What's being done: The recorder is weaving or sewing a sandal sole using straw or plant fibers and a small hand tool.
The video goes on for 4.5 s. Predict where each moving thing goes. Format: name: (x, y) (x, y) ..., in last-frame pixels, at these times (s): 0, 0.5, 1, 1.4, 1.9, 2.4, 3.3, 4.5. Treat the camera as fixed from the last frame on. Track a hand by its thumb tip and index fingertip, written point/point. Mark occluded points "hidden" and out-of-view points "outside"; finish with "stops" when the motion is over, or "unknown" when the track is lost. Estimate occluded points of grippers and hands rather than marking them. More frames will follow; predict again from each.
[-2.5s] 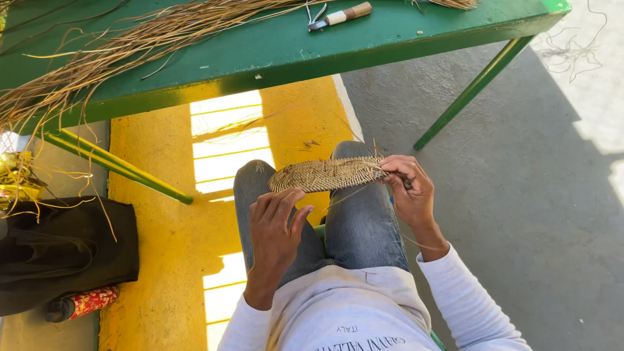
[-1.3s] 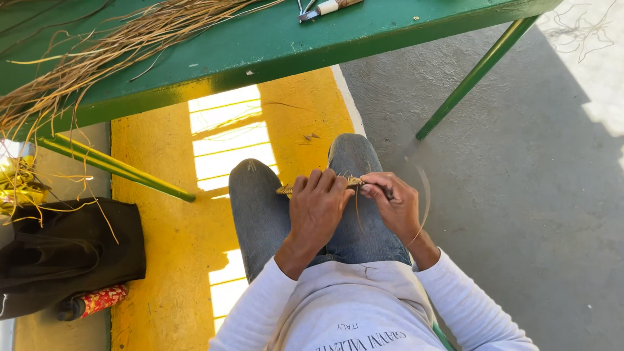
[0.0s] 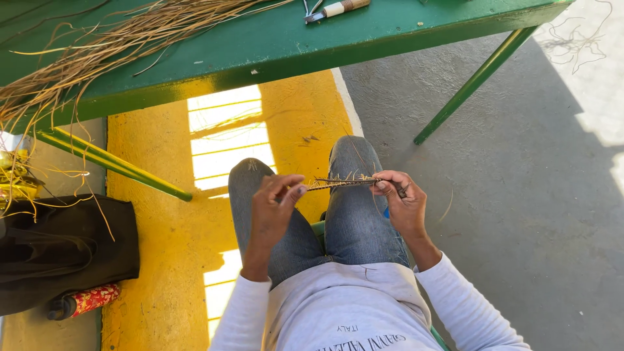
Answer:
woven straw sandal sole: (336, 183) (319, 189) (317, 192) (321, 190) (323, 189) (326, 190) stops
blue-handled awl: (398, 191) (383, 203) (386, 206) (387, 194) (408, 166) (434, 160) (393, 191) (399, 178)
straw sewing strand: (446, 211) (425, 225) (442, 214) (444, 190) (377, 166) (405, 176) (406, 181) (419, 132)
left hand: (309, 191)/(305, 181) (313, 191)/(319, 187) (350, 183)/(354, 175) (357, 180)/(358, 171) (356, 179)/(357, 174) (361, 172)/(361, 167) (361, 177)/(356, 172) (363, 174)/(366, 168)
right hand: (381, 183)/(379, 175) (365, 197)/(364, 190) (372, 186)/(371, 182) (367, 185)/(372, 174) (390, 153)/(393, 152) (413, 141)/(414, 134) (376, 159)/(373, 161) (380, 164)/(380, 162)

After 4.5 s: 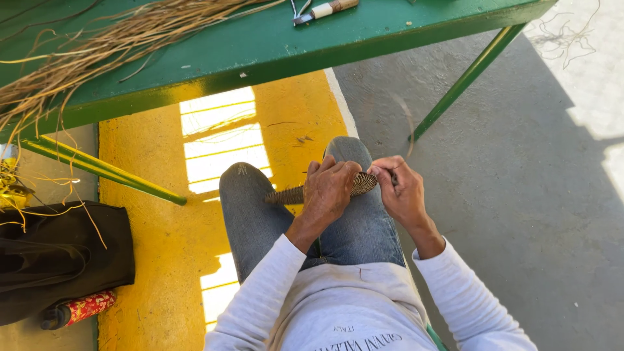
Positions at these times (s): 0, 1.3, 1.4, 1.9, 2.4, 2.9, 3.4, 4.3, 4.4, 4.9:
blue-handled awl: (392, 178) (401, 161) (400, 160) (396, 176) (392, 193) (384, 192) (377, 191) (510, 218) (503, 209) (385, 188)
straw sewing strand: (409, 132) (415, 176) (412, 175) (411, 178) (395, 157) (371, 141) (355, 138) (421, 191) (423, 191) (374, 201)
right hand: (372, 165)/(372, 162) (384, 143)/(381, 140) (383, 144)/(380, 140) (375, 156)/(371, 154) (373, 180)/(372, 173) (358, 153)/(359, 154) (362, 183)/(363, 177) (508, 186)/(522, 191) (519, 164)/(545, 167) (368, 157)/(365, 154)

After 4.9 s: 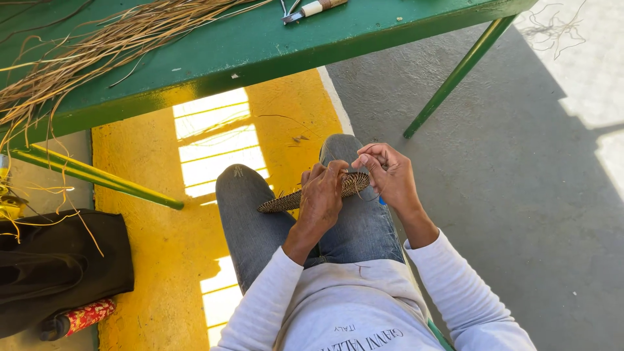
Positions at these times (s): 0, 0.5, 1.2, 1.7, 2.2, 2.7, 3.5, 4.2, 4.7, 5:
blue-handled awl: (381, 185) (379, 184) (384, 191) (384, 192) (386, 194) (377, 179) (372, 174) (392, 177) (418, 177) (379, 183)
straw sewing strand: (371, 198) (389, 183) (385, 161) (389, 162) (379, 154) (372, 132) (354, 141) (358, 168) (349, 199) (372, 169)
left hand: (344, 176)/(347, 163) (346, 178)/(345, 171) (346, 180)/(346, 174) (346, 181)/(345, 175) (347, 182)/(347, 175) (345, 166)/(349, 155) (343, 163)/(353, 156) (341, 174)/(350, 161) (343, 172)/(339, 167) (338, 175)/(336, 170)
right hand: (363, 154)/(360, 152) (362, 153)/(361, 151) (354, 161)/(354, 172) (356, 164)/(356, 173) (356, 168)/(355, 174) (362, 168)/(362, 157) (359, 163)/(362, 157) (376, 160)/(372, 164) (405, 140)/(397, 135) (357, 153)/(354, 154)

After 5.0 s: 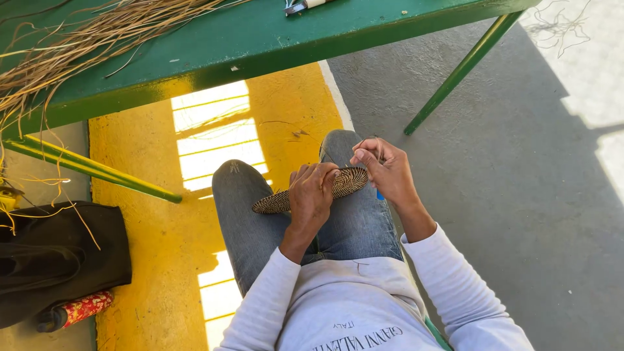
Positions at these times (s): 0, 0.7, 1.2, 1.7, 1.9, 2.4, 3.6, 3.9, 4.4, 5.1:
blue-handled awl: (380, 180) (381, 185) (382, 192) (376, 174) (370, 177) hidden (361, 175) (381, 184) (415, 174) (376, 174)
straw sewing strand: (373, 166) (378, 166) (373, 156) (362, 135) (367, 137) (352, 133) (350, 132) (352, 139) (364, 161) (376, 161)
left hand: (339, 172)/(337, 167) (339, 175)/(336, 173) (341, 184)/(337, 179) (332, 164)/(334, 160) (334, 166)/(335, 162) (334, 177)/(349, 158) (337, 167)/(345, 155) (339, 160)/(335, 159) (342, 168)/(335, 165) (335, 170)/(334, 166)
right hand: (359, 150)/(356, 151) (356, 158)/(352, 161) (355, 167)/(353, 175) (361, 168)/(362, 157) (352, 167)/(353, 164) (345, 154)/(349, 156) (347, 166)/(349, 161) (358, 173)/(364, 166) (389, 154)/(391, 154) (354, 148)/(352, 145)

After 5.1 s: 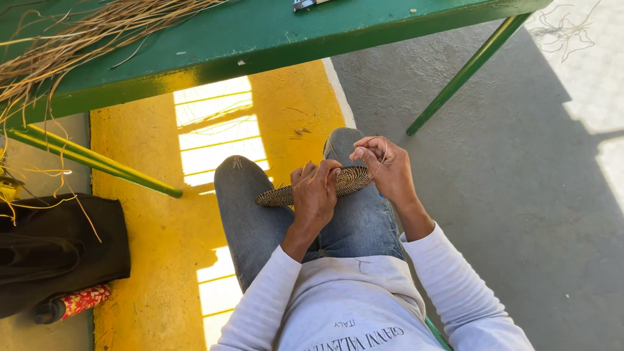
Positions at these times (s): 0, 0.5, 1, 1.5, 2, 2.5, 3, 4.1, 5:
blue-handled awl: (380, 174) (382, 183) (379, 167) (380, 167) (376, 182) (444, 177) (390, 164) (380, 173) (366, 185)
straw sewing strand: (381, 161) (376, 164) (373, 154) (372, 139) (349, 147) (398, 163) (369, 185) (370, 151) (354, 147)
left hand: (340, 169)/(339, 165) (340, 171)/(339, 167) (345, 170)/(348, 160) (345, 173)/(345, 170) (341, 175)/(354, 161) (344, 179)/(352, 162) (343, 177)/(350, 165) (342, 171)/(342, 165) (342, 170)/(351, 161)
right hand: (359, 148)/(357, 144) (354, 157)/(352, 158) (355, 160)/(352, 161) (360, 159)/(361, 157) (363, 173)/(360, 164) (439, 147)/(444, 143) (373, 149)/(368, 137) (357, 168)/(357, 160) (348, 177)/(351, 168)

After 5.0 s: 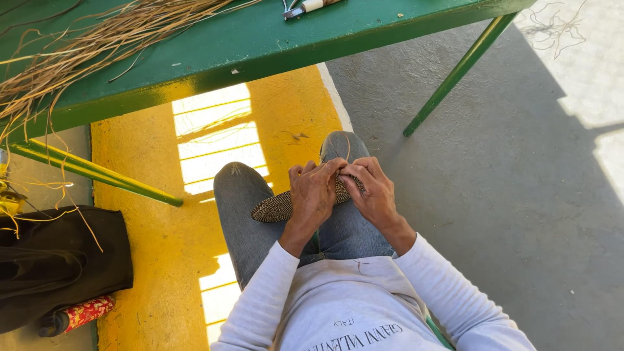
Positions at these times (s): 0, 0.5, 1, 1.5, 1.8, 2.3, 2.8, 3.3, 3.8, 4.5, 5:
blue-handled awl: (362, 185) (433, 194) (375, 165) (368, 166) (368, 165) (365, 165) (375, 184) (369, 179) (360, 184) (357, 185) (355, 185)
straw sewing strand: (348, 148) (383, 176) (357, 172) (364, 168) (367, 167) (358, 160) (370, 183) (360, 171) (358, 167) (338, 153) (340, 154)
left hand: (337, 171)/(346, 162) (339, 170)/(344, 163) (331, 175)/(337, 166) (333, 178)/(331, 172) (334, 178)/(333, 173) (331, 175)/(329, 170) (317, 201)/(315, 192) (320, 181)/(324, 165) (332, 180)/(334, 172) (330, 182)/(340, 168) (328, 172)/(338, 163)
right hand: (344, 178)/(347, 170) (423, 176)/(429, 169) (352, 154)/(349, 147) (344, 162)/(342, 159) (347, 160)/(343, 158) (342, 161)/(339, 164) (354, 186)/(347, 181) (348, 180)/(342, 173) (342, 185)/(346, 171) (332, 158)/(334, 159) (337, 178)/(338, 169)

